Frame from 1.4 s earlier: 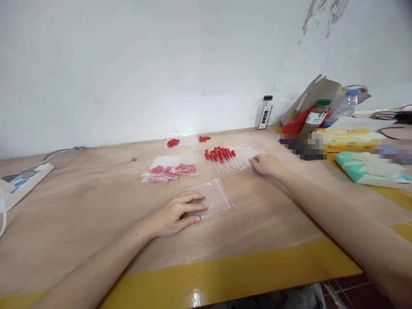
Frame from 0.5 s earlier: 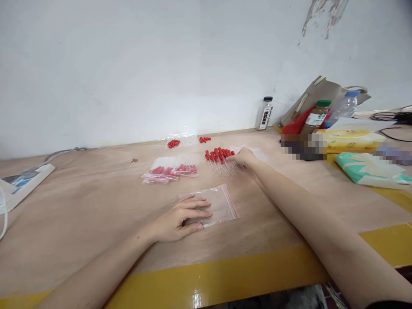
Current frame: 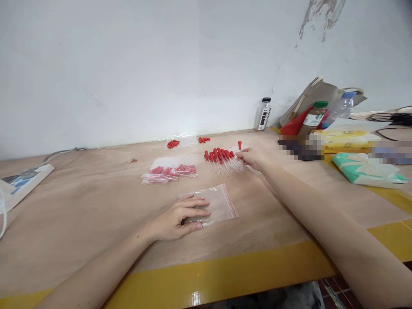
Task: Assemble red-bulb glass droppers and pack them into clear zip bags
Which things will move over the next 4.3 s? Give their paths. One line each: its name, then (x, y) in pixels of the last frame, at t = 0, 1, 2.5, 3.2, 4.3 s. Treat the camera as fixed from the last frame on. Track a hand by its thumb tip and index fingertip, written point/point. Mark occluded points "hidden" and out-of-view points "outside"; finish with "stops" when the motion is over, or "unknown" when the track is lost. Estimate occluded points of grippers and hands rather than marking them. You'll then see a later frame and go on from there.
red-bulb glass dropper: (241, 154) (241, 179) (225, 198) (218, 203) (217, 209)
left hand: (201, 227)/(212, 214) (199, 224)/(209, 211) (200, 222)/(208, 198) (199, 224)/(208, 204) (200, 224)/(202, 215)
right hand: (234, 154)/(237, 152) (239, 173)/(245, 163) (235, 202)/(232, 197) (233, 202)/(225, 203) unknown

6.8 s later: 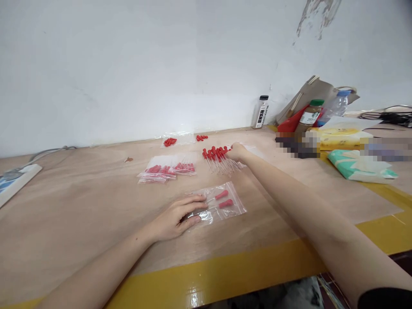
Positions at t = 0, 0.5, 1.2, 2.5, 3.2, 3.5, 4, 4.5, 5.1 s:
red-bulb glass dropper: (232, 154) (247, 176) (234, 188) (217, 202) (217, 202) (217, 202) (217, 202) hidden hidden
red-bulb glass dropper: hidden hidden hidden (232, 157) (249, 174) (245, 176) (236, 184) (223, 201) (216, 195)
left hand: (199, 218)/(210, 207) (199, 219)/(209, 208) (199, 218)/(209, 204) (198, 219)/(208, 206) (198, 219)/(208, 205) (198, 218)/(208, 205) (199, 218)/(208, 201) (199, 218)/(207, 195) (199, 218)/(209, 206)
right hand: (226, 157)/(228, 153) (244, 172)/(249, 158) (239, 180)/(244, 178) (223, 158)/(226, 151) (245, 171)/(253, 158) (243, 173)/(250, 164) (244, 175)/(244, 173) (234, 195)/(234, 191) (234, 172)/(233, 171)

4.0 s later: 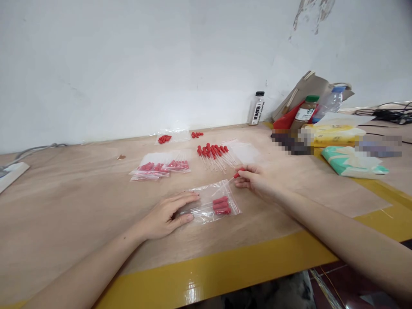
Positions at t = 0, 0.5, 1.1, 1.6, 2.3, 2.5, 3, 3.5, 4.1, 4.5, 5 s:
clear zip bag: (212, 203) (211, 201) (211, 201) (212, 201) (212, 200) (212, 200) (211, 200) (211, 201) (212, 202) (208, 181) (185, 188)
red-bulb glass dropper: (229, 181) (213, 198) (206, 193) (206, 193) (206, 193) (206, 193) (206, 193) hidden hidden hidden hidden
red-bulb glass dropper: hidden hidden hidden hidden (240, 165) (239, 171) (223, 187) (209, 195) hidden hidden hidden
right hand: (238, 173)/(239, 170) (228, 193)/(228, 189) (228, 170)/(228, 169) (216, 158)/(216, 156) (234, 165)/(242, 146) (236, 167)/(243, 156) (230, 186)/(227, 182) (227, 184)/(226, 176) (220, 182)/(227, 182) (227, 170)/(229, 170) (220, 180)/(225, 182)

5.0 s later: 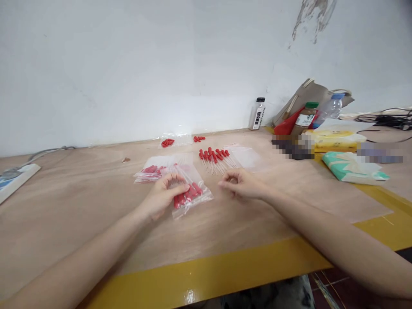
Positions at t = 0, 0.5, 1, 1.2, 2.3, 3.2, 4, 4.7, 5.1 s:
clear zip bag: (187, 191) (183, 175) (180, 162) stops
clear zip bag: hidden (248, 157) (238, 174) (221, 204) (210, 205) (215, 202) (212, 203) (219, 196) (218, 197)
red-bulb glass dropper: hidden hidden hidden hidden hidden (244, 175) (221, 198) (222, 195) (218, 198)
right hand: (220, 184)/(225, 186) (252, 161)/(260, 159) (239, 176)/(240, 172) (222, 203)/(220, 199) (221, 158)/(222, 156) (240, 170)/(247, 162) (228, 199)/(228, 196) (232, 198)/(226, 194) (232, 192)/(233, 191)

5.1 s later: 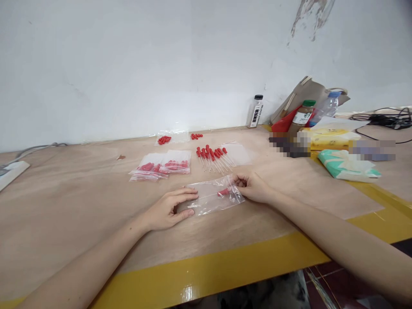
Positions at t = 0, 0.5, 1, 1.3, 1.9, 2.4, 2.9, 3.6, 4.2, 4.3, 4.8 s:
red-bulb glass dropper: hidden (229, 156) (237, 162) (244, 166) (230, 179) (214, 187) (206, 185) stops
red-bulb glass dropper: hidden hidden hidden hidden hidden hidden hidden (228, 151) (252, 163) (249, 166) (225, 182)
left hand: (192, 212)/(201, 197) (194, 209)/(202, 196) (192, 207)/(201, 198) (192, 206)/(201, 198) (193, 205)/(198, 187) (193, 205)/(199, 187) (193, 206)/(203, 198) (193, 205)/(201, 194) stops
right hand: (229, 190)/(230, 188) (233, 154)/(234, 154) unknown

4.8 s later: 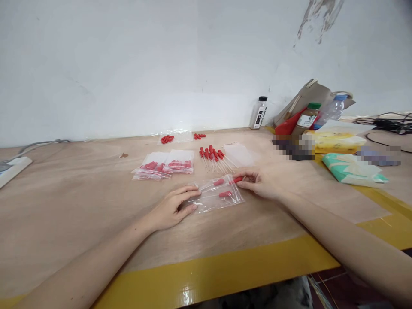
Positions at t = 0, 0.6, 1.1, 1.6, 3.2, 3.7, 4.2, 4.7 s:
red-bulb glass dropper: (229, 183) (212, 188) (212, 188) (212, 188) hidden hidden hidden hidden
red-bulb glass dropper: hidden hidden (229, 153) (243, 169) (213, 192) stops
red-bulb glass dropper: hidden hidden hidden hidden (225, 161) (226, 158) (247, 169) (245, 172)
right hand: (237, 183)/(234, 178) (235, 168)/(234, 164) (229, 156)/(229, 148) (240, 166)/(249, 156) (232, 164)/(231, 162) (223, 160)/(223, 156) (245, 167)/(253, 157) (242, 170)/(252, 165)

